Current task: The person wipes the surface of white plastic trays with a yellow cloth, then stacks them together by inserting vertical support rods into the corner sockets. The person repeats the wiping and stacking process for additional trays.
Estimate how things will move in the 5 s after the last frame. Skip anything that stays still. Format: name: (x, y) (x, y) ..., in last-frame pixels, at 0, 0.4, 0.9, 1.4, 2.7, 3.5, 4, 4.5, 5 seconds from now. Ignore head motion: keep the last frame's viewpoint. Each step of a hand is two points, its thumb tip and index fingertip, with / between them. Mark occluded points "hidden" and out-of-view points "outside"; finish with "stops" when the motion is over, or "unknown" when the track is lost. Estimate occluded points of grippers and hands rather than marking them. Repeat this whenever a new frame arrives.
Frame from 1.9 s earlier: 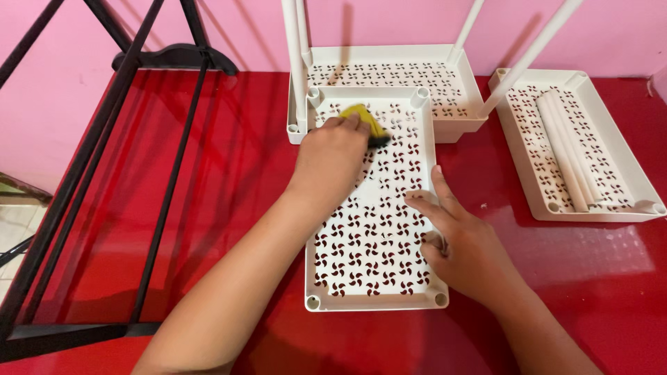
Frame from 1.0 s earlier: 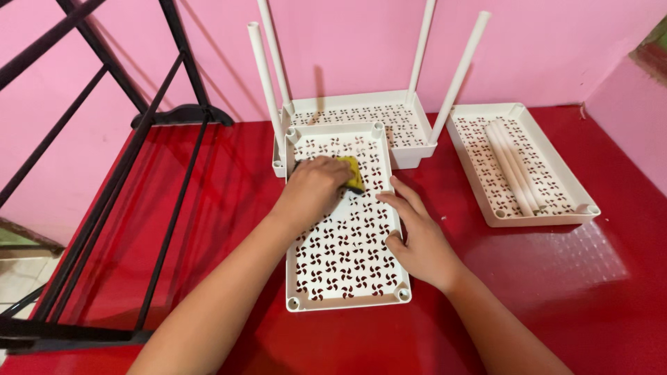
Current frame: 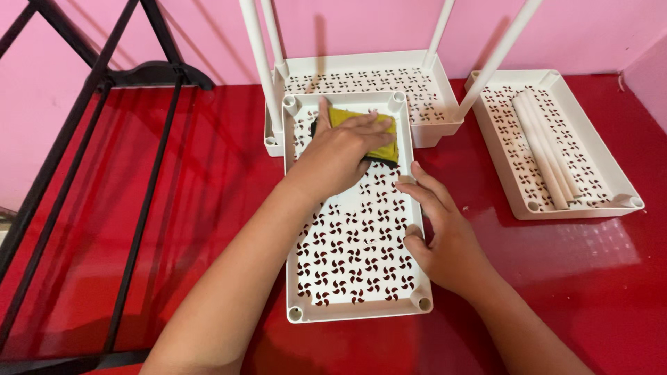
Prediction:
yellow cloth with black trim: (360, 135) (367, 140) (367, 147) (360, 142) (352, 137) (367, 157) (372, 165) (378, 173) (386, 170)
white perforated plastic tray: (352, 203) (351, 203) (351, 204) (352, 206) (352, 202) (352, 203) (353, 201) (355, 196) (364, 186)
left hand: (359, 165)/(390, 145) (367, 154)/(396, 138) (366, 174)/(386, 158) (364, 172)/(381, 155) (362, 163)/(377, 149) (370, 179)/(386, 173) (363, 186)/(383, 181) (367, 194)/(389, 190) (369, 197)/(393, 189)
right hand: (412, 232)/(397, 186) (412, 233)/(396, 190) (413, 233)/(397, 188) (411, 232)/(396, 187) (415, 230)/(401, 186) (416, 229)/(401, 185) (418, 228)/(411, 172) (421, 222)/(416, 168) (425, 213)/(427, 162)

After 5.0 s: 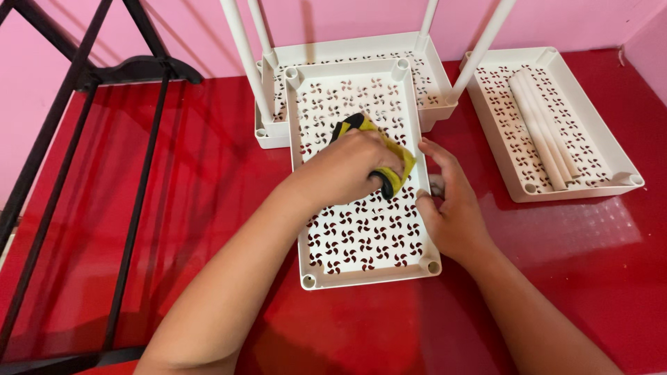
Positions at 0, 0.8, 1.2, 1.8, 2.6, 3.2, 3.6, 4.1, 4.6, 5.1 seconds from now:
yellow cloth with black trim: (381, 154) (373, 147) (374, 157) (387, 174) (387, 198) (392, 211) (398, 231) (399, 253) (360, 211) (356, 158)
left hand: (365, 182)/(389, 173) (372, 171)/(395, 166) (368, 176)/(391, 172) (372, 191)/(395, 189) (377, 209)/(404, 205) (381, 220)/(405, 220) (386, 239)/(415, 240) (384, 258)/(402, 253) (361, 216)/(376, 200) (331, 149)/(344, 123)
right hand: (422, 197)/(423, 145) (421, 194)/(425, 141) (421, 195)/(423, 141) (423, 195)/(426, 141) (421, 179)/(424, 144) (421, 178)/(423, 144) (421, 177)/(424, 144) (422, 178)/(424, 143) (421, 177)/(429, 142) (414, 184)/(428, 144)

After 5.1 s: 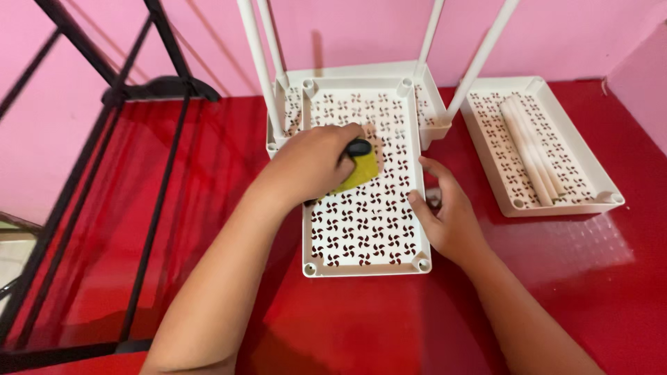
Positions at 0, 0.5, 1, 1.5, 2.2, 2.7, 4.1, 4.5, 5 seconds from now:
yellow cloth with black trim: (354, 167) (229, 191) (211, 222) stops
white perforated plastic tray: (364, 177) (364, 172) (364, 173) (413, 149) (404, 159) (379, 168) (407, 81) (434, 29) outside
white tray with four upright rods: (356, 76) (356, 76) (356, 76) (356, 76) (302, 135) (309, 200) (360, 211) stops
left hand: (334, 163)/(346, 141) (247, 164)/(241, 155) (283, 178)/(275, 145) (312, 162)/(309, 126) (316, 176)/(311, 171) (320, 242)/(317, 239) (340, 265)/(294, 189) (296, 169)/(230, 76) (118, 14)/outside
right hand: (411, 196)/(422, 160) (409, 196)/(426, 156) (421, 188)/(418, 170) (477, 166)/(482, 142) (475, 165)/(479, 141) (456, 177)/(449, 163) (471, 173)/(517, 107) (572, 155)/(630, 62) (515, 105)/(555, 71)

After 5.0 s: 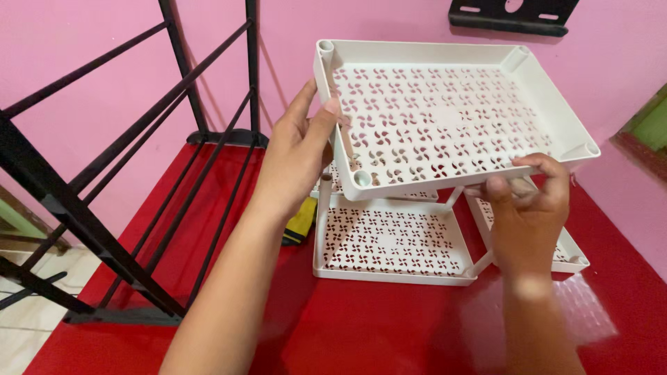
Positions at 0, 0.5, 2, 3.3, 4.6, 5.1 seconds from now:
white perforated plastic tray: (446, 118) (444, 138) (425, 138) (419, 139) (417, 138) (426, 138)
left hand: (320, 108)/(318, 81) (311, 136)/(320, 112) (341, 183)/(335, 142) (342, 191)/(340, 157) (334, 195)/(342, 154) (335, 194)/(342, 151)
right hand: (496, 174)/(518, 161) (471, 188)/(499, 170) (391, 205)/(403, 168) (400, 190)/(391, 163) (388, 190)/(383, 167) (541, 168)/(552, 144)

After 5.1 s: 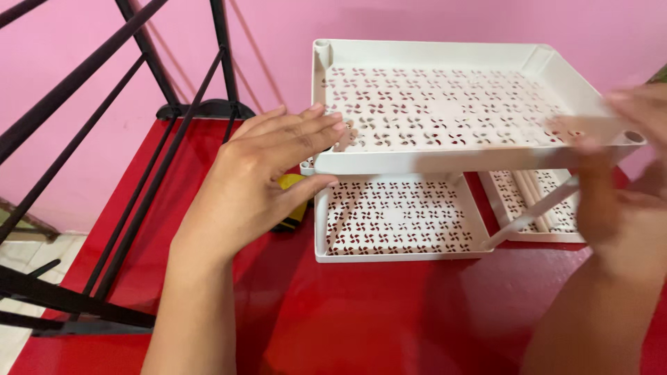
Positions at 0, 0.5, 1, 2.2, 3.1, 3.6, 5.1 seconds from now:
white perforated plastic tray: (454, 109) (459, 112) (415, 111) (413, 111) (425, 112) (420, 115) (458, 100)
white tray with four upright rods: (396, 217) (396, 217) (396, 217) (396, 217) (396, 217) (396, 217) (397, 236)
left hand: (336, 186)/(344, 131) (351, 181)/(342, 141) (374, 150)/(346, 142) (386, 155)/(356, 147) (320, 120)/(345, 115) (302, 134)/(323, 103) (316, 124)/(311, 93)
right hand: (592, 142)/(607, 111) (642, 148)/(621, 121) (589, 139)/(553, 123) (549, 166)/(574, 140) (608, 148)/(589, 148) (603, 150)/(585, 144) (666, 39)/(622, 22)

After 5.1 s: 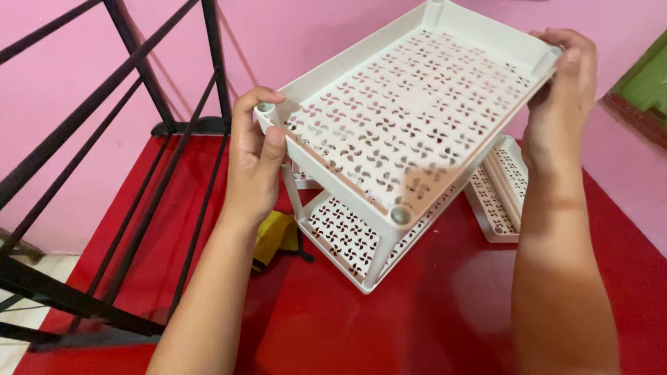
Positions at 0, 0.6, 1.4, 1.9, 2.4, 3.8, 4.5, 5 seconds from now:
white perforated plastic tray: (409, 108) (393, 65) (389, 71) (399, 72) (403, 76) (435, 79) (443, 79) (435, 91)
white tray with four upright rods: (365, 229) (371, 182) (348, 175) (342, 155) (342, 151) (373, 174) (385, 182) (373, 188)
left hand: (283, 132)/(281, 107) (357, 150)/(346, 99) (352, 149)/(344, 100) (349, 186)/(362, 116) (362, 187)/(371, 122) (335, 142)/(321, 100) (332, 134)/(308, 76) (351, 163)/(354, 113)
right hand: (576, 52)/(544, 38) (390, 153)/(401, 117) (390, 147)/(383, 120) (357, 163)/(379, 128) (367, 165)/(382, 142) (464, 194)/(478, 153) (559, 143)/(563, 122) (379, 145)/(372, 123)

